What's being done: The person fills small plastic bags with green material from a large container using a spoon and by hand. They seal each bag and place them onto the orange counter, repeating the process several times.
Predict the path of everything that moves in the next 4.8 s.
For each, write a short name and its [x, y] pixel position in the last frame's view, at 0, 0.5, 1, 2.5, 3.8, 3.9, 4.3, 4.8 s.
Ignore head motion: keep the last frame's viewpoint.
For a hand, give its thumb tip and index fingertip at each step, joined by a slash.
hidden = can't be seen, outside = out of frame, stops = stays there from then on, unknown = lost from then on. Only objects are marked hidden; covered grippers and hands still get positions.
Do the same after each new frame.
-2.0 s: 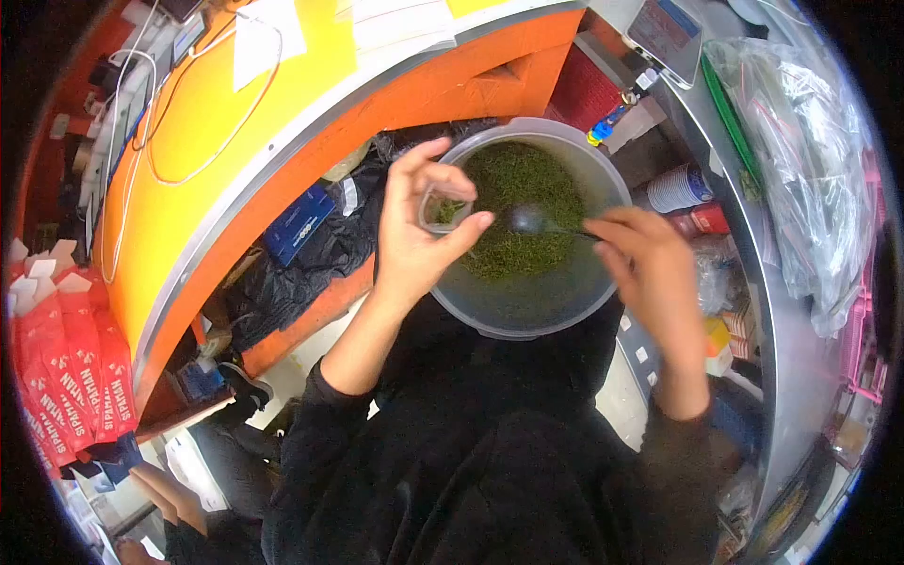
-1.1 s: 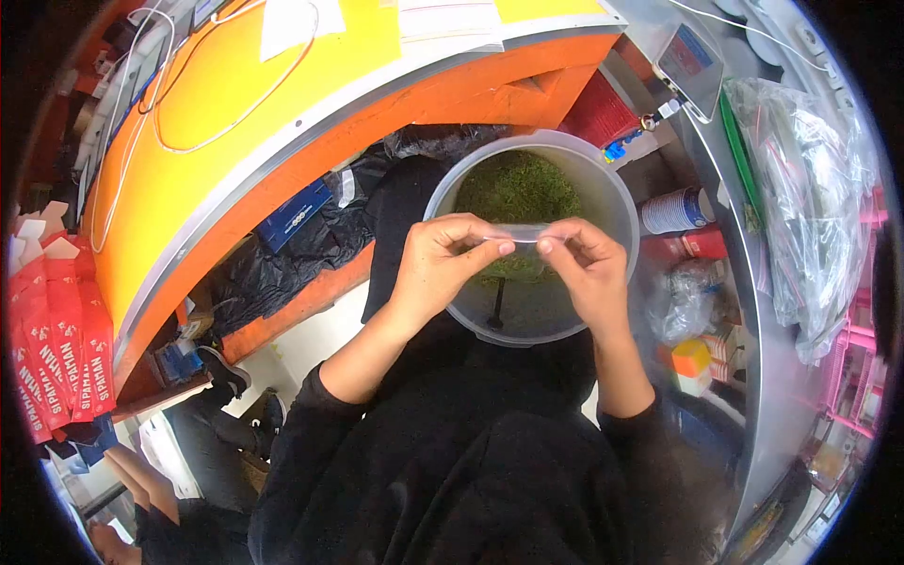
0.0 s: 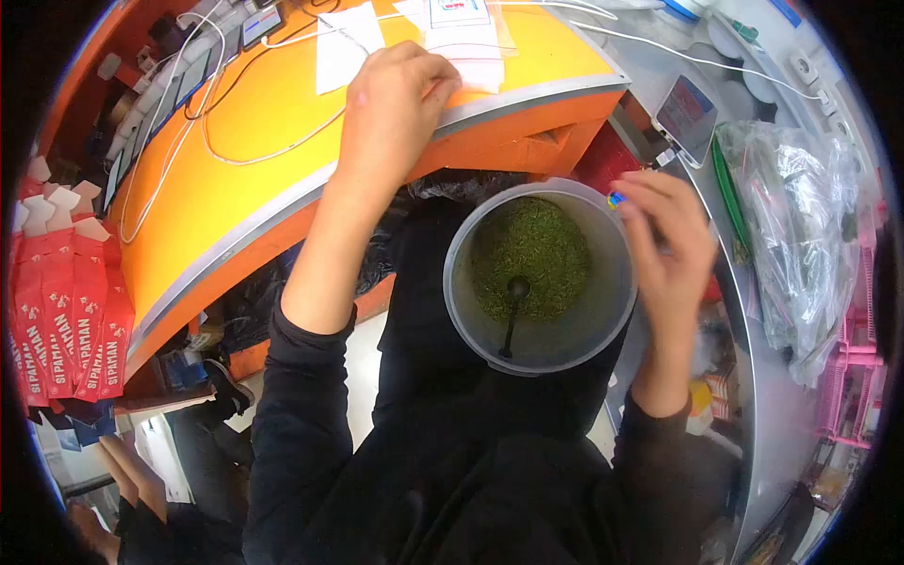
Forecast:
black spoon: [513, 312] [513, 312] [513, 312] [513, 312] [503, 283] [517, 282] [547, 292] [576, 279]
small clear zip bag: [475, 78] [465, 89] [526, 273] [438, 265] [427, 267] [443, 268] [535, 300] [533, 276]
left hand: [449, 85]/[436, 84] [440, 101]/[438, 89] [499, 269]/[503, 274] [464, 264]/[465, 246] [461, 281]/[447, 244] [470, 286]/[455, 243] [537, 308]/[559, 257] [541, 292]/[546, 254]
right hand: [625, 207]/[627, 184] [466, 109]/[470, 65] [535, 238]/[536, 213] [511, 296]/[513, 272] [531, 304]/[518, 304] [549, 301]/[536, 302] [556, 302]/[557, 297] [604, 311]/[595, 289]

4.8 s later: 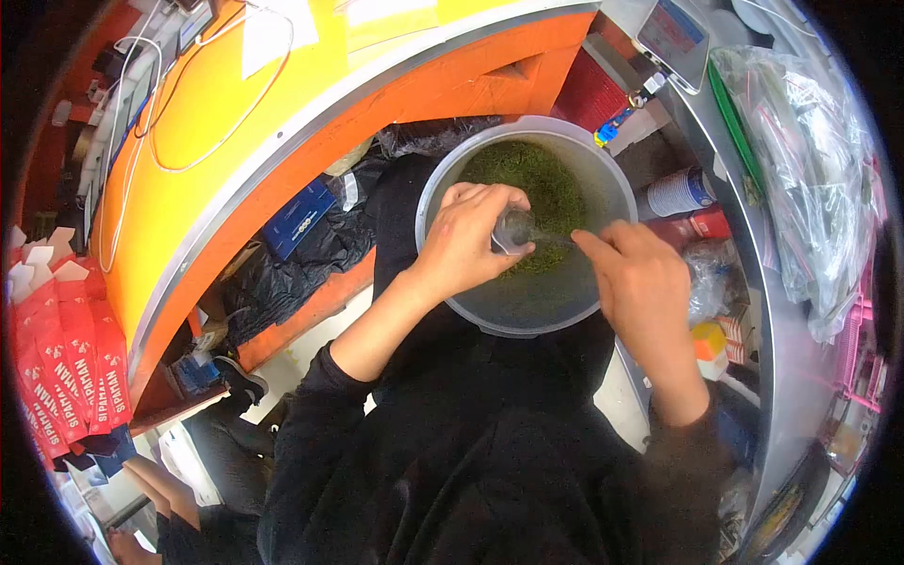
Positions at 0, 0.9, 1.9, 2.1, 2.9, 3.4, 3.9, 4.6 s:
black spoon: [551, 236] [474, 270] [474, 270] [474, 270] [474, 270] [474, 270] [474, 270] [488, 183]
small clear zip bag: [511, 230] [511, 248] [758, 72] hidden hidden hidden hidden hidden
small clear zip bag: [391, 25] [391, 25] [391, 25] [393, 39] [506, 240] [510, 230] [473, 315] [346, 266]
left hand: [523, 248]/[523, 205] [511, 243]/[510, 239] [443, 112]/[409, 43] [393, 79]/[383, 61] [512, 242]/[507, 256] [507, 257]/[491, 262] [465, 300]/[445, 294] [353, 240]/[361, 218]
right hand: [597, 267]/[583, 242] [539, 236]/[537, 229] [806, 146]/[818, 133] [810, 158]/[835, 141] [521, 245]/[525, 241] [523, 233]/[527, 234] [509, 342]/[490, 331] [517, 204]/[518, 206]

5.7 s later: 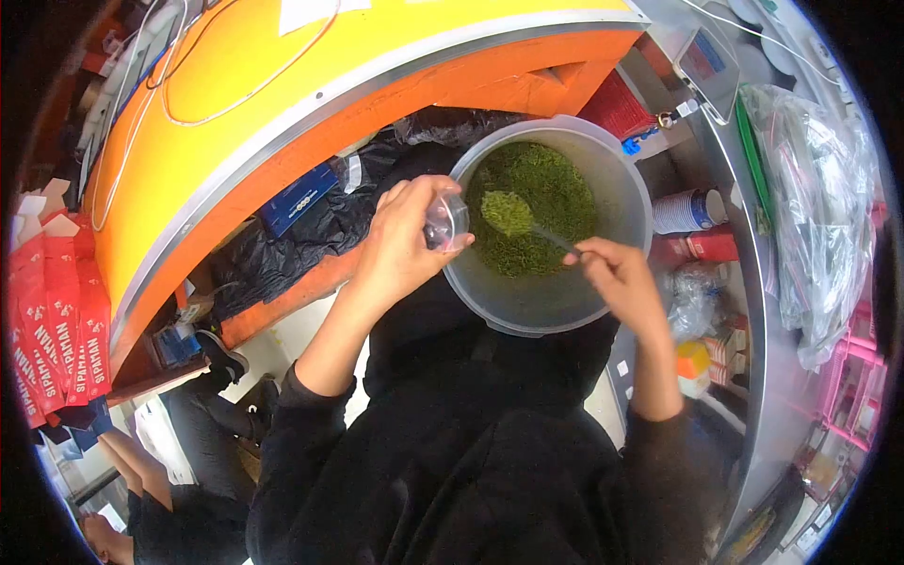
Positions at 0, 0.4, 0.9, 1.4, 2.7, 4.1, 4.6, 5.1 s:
black spoon: [542, 233] [561, 231] [562, 229] [502, 275] stops
small clear zip bag: [445, 222] [546, 217] [523, 216] [556, 210] [592, 197] hidden hidden hidden
small clear zip bag: hidden hidden hidden hidden hidden hidden outside [529, 137]
left hand: [460, 239]/[453, 190] [547, 249]/[559, 183] [531, 230]/[541, 184] [575, 234]/[535, 144] [531, 178]/[528, 128] outside outside [511, 88]/[511, 91]
right hand: [585, 255]/[572, 254] [579, 257]/[582, 242] [628, 262]/[615, 239] [535, 259]/[541, 211] [639, 184]/[643, 180] [469, 21]/outside outside [571, 98]/[573, 48]

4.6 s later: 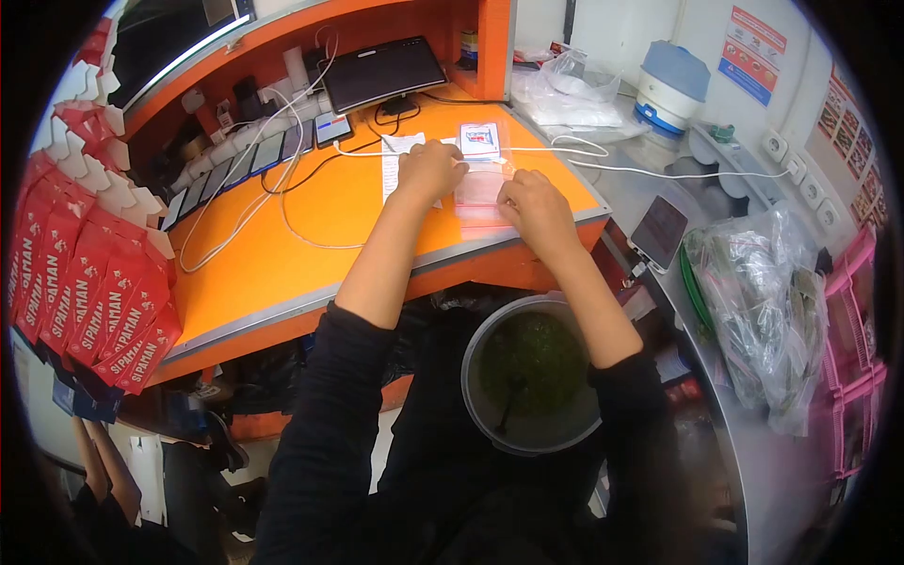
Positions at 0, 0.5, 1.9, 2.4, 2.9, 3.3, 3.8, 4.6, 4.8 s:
black spoon: [510, 401] [510, 401] [510, 401] [510, 401] [510, 401] [510, 401] [546, 361] [507, 382] [539, 368]
small clear zip bag: [483, 175] [521, 299] [515, 360] [514, 367] [506, 409] [442, 369] [406, 376] [450, 367] [472, 361]
left hand: [458, 165]/[456, 158] [515, 276]/[515, 277] [527, 374]/[518, 383] [521, 382]/[512, 385] [494, 402]/[483, 398] [464, 382]/[467, 365] [407, 354]/[415, 343] [475, 377]/[463, 354] [481, 374]/[480, 339]
right hand: [510, 204]/[504, 199] [540, 280]/[542, 255] [526, 380]/[526, 377] [528, 383]/[528, 382] [518, 432]/[510, 421] [508, 389]/[506, 379] [553, 376]/[555, 376] [533, 400]/[527, 394] [570, 384]/[562, 377]

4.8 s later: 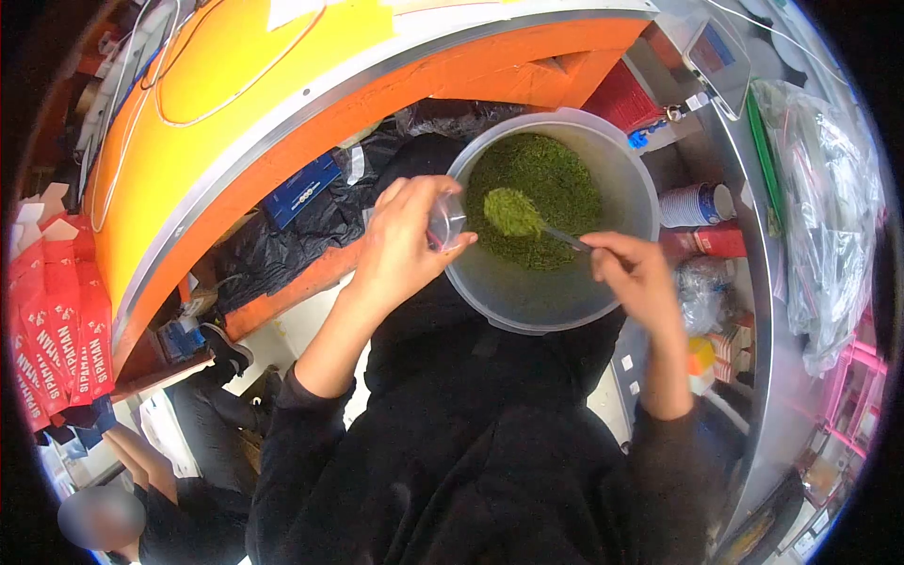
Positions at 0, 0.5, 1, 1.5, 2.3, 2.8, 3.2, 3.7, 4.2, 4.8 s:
black spoon: [551, 232] [570, 239] [615, 219] [508, 279] stops
small clear zip bag: [445, 222] [544, 234] [504, 202] [544, 233] [551, 242] [627, 155] hidden hidden hidden hidden
small clear zip bag: hidden hidden hidden hidden hidden hidden outside outside [532, 200] [524, 225]
left hand: [462, 240]/[454, 189] [556, 254]/[567, 179] [542, 222]/[526, 151] [541, 227]/[539, 217] [537, 239]/[535, 237] [517, 136]/[509, 64] [432, 23]/[419, 12] outside [529, 221]/[524, 225] [526, 231]/[524, 238]
right hand: [594, 253]/[583, 240] [588, 266]/[581, 238] [665, 275]/[662, 247] [547, 255]/[545, 226] [568, 240]/[570, 235] [684, 150]/[688, 142] [663, 139]/[670, 106] [562, 180]/[558, 163] [526, 238]/[531, 221] [549, 232]/[550, 223]

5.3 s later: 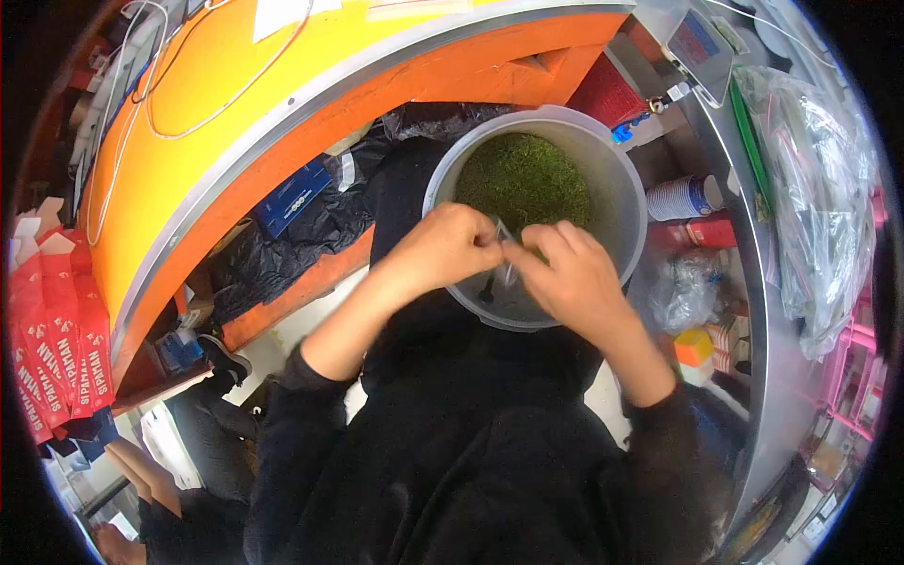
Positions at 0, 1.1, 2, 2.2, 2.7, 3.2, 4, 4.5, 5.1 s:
black spoon: [492, 278] [497, 208] [530, 225] [540, 235] [548, 219] [572, 217] [532, 270] stops
small clear zip bag: [506, 251] [354, 242] [422, 219] [490, 225] [521, 211] [486, 196] [539, 231] [534, 245] hidden
left hand: [495, 255]/[479, 256] [341, 202]/[366, 189] [450, 233]/[435, 185] [495, 236]/[515, 188] [538, 232]/[539, 189] [533, 215]/[504, 151] [531, 221]/[533, 215] [524, 240]/[518, 239] outside
right hand: [522, 269]/[522, 253] [510, 223]/[512, 221] [569, 246]/[556, 244] [589, 250]/[577, 243] [601, 251]/[593, 227] [641, 262]/[644, 236] [559, 227]/[557, 220] [544, 241]/[547, 237] unknown

